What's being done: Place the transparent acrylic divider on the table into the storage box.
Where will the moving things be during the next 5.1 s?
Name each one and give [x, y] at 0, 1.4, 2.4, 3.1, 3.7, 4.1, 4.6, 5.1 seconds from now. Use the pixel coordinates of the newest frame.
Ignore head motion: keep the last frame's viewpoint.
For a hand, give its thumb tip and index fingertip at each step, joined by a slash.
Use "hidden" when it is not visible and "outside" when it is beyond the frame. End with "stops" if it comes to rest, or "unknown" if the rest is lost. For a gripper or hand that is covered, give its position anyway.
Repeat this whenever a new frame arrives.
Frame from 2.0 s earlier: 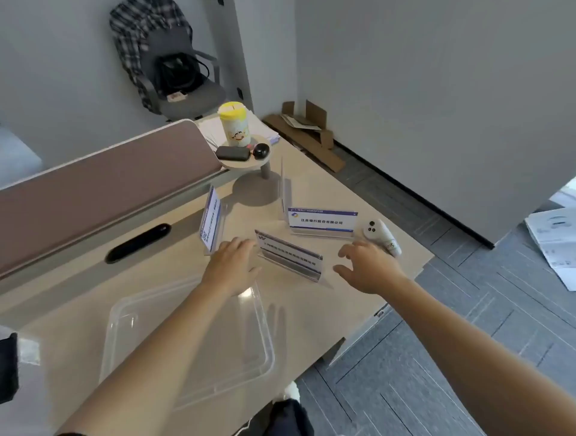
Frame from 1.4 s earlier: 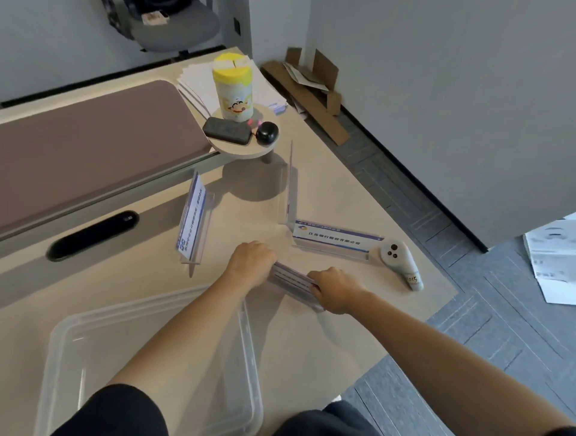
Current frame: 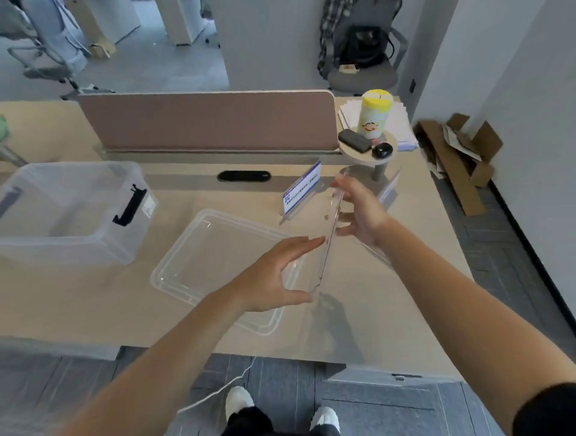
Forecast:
acrylic name card stand: [329, 238] [12, 189] [48, 220] [30, 216] [34, 219] stops
left hand: [316, 296]/[323, 235] [2, 223]/outside outside/[3, 196] outside/[2, 197] outside/[1, 196] outside/[2, 197] [28, 190]/[39, 187] [152, 243]/[165, 242]
right hand: [332, 178]/[324, 188] [2, 162]/[35, 152] [34, 201]/[61, 191] [12, 207]/[44, 198] [18, 210]/[47, 202] [20, 210]/[50, 203] [59, 185]/[72, 188] [208, 285]/[224, 285]

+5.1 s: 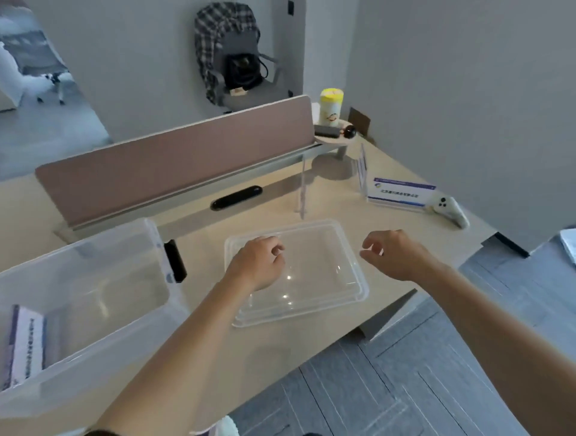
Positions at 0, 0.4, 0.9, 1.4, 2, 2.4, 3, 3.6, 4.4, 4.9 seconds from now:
acrylic name card stand: [401, 193] [401, 193] [401, 193] [393, 207] [387, 182] [347, 204] [256, 274] [103, 270] [84, 307] [99, 323]
left hand: [280, 253]/[283, 249] [374, 216]/[373, 214] [394, 180]/[384, 175] [387, 189]/[387, 188] [398, 176]/[390, 182] [365, 209]/[365, 218] [313, 318]/[284, 276] [145, 326]/[103, 277] outside outside
right hand: [360, 251]/[364, 249] [455, 226]/[455, 226] [449, 176]/[449, 175] [424, 193]/[415, 194] [417, 152]/[417, 155] [369, 163]/[354, 166] [239, 231]/[234, 231] [72, 253]/[58, 231] [33, 289]/[57, 273] [56, 309]/[73, 287]

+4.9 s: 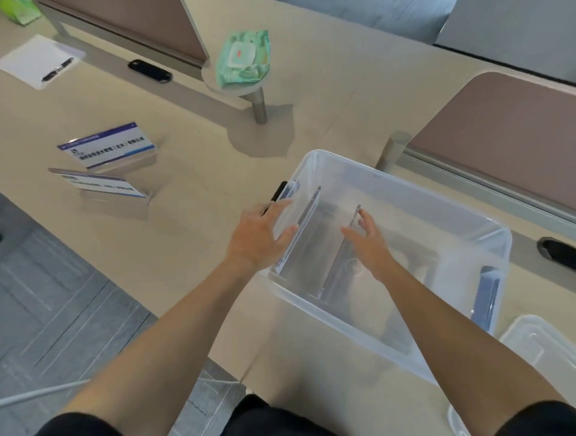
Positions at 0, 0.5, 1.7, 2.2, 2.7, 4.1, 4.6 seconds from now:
acrylic name card stand: [340, 252] [325, 244] [316, 240] [316, 234] stops
left hand: [292, 225]/[288, 200] [290, 224]/[287, 199] [291, 227]/[288, 200] [389, 301]/[387, 304] outside outside outside
right hand: [340, 225]/[357, 209] [313, 235]/[336, 217] [311, 223]/[333, 212] [525, 390]/[523, 382] outside outside outside

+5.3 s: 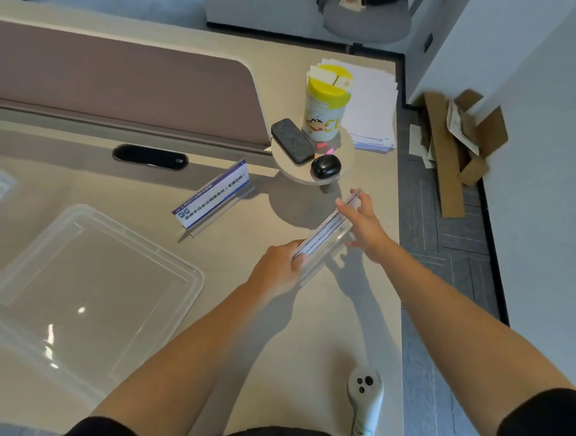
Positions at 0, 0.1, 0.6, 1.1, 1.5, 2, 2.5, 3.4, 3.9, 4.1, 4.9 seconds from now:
acrylic name card stand: [326, 232] [330, 232] [280, 285] [56, 356] outside outside outside outside outside outside outside
left hand: [304, 250]/[306, 241] [305, 257]/[308, 245] [277, 400]/[261, 337] outside outside outside outside outside outside outside outside
right hand: [334, 200]/[351, 190] [334, 200]/[356, 188] [269, 251]/[280, 220] outside/[5, 285] outside outside outside outside outside outside outside

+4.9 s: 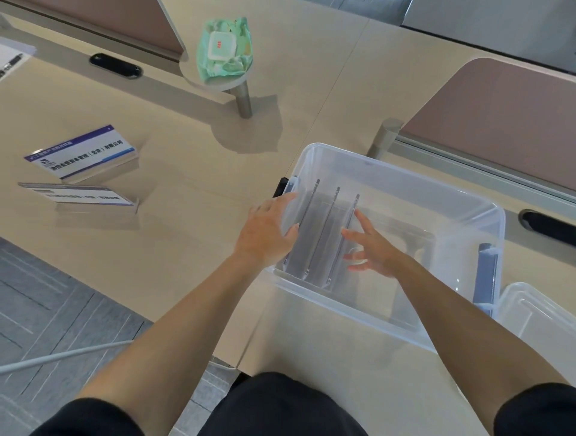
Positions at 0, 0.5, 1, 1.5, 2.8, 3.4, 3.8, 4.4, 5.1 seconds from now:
left hand: [294, 223]/[293, 191] [296, 225]/[293, 192] [372, 269]/[376, 253] outside outside outside outside outside [569, 417]/outside
right hand: [337, 232]/[350, 210] [339, 227]/[353, 212] [472, 308]/[478, 302] outside outside outside outside outside outside

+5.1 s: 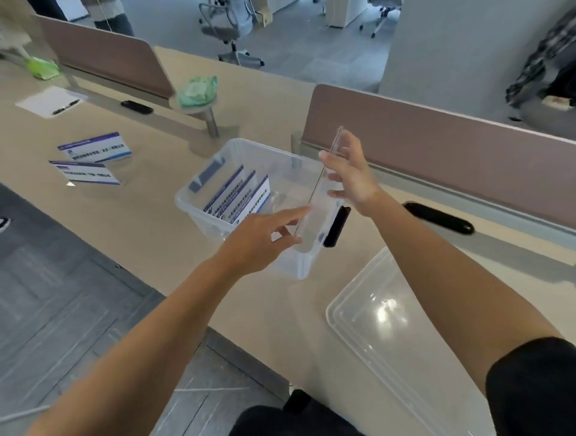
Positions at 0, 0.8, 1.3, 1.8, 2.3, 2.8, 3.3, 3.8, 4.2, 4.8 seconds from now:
acrylic name card stand: [319, 183] [266, 188] [260, 205] [268, 211] [265, 210] [263, 207] [262, 206] [184, 181] [184, 181] hidden
left hand: [298, 236]/[308, 203] [218, 188]/[225, 171] [216, 183]/[219, 163] [215, 183]/[219, 163] [215, 183]/[219, 162] [215, 183]/[219, 162] [216, 184]/[219, 163] [133, 172]/[136, 173] [50, 179]/[56, 180] [61, 170]/[49, 171]
right hand: [319, 152]/[338, 133] [267, 163]/[285, 156] [260, 187]/[277, 179] [269, 194]/[282, 197] [268, 192]/[279, 199] [266, 190]/[276, 198] [267, 188]/[277, 197] [168, 146]/[174, 152] [83, 156]/[91, 161] [97, 169]/[106, 164]

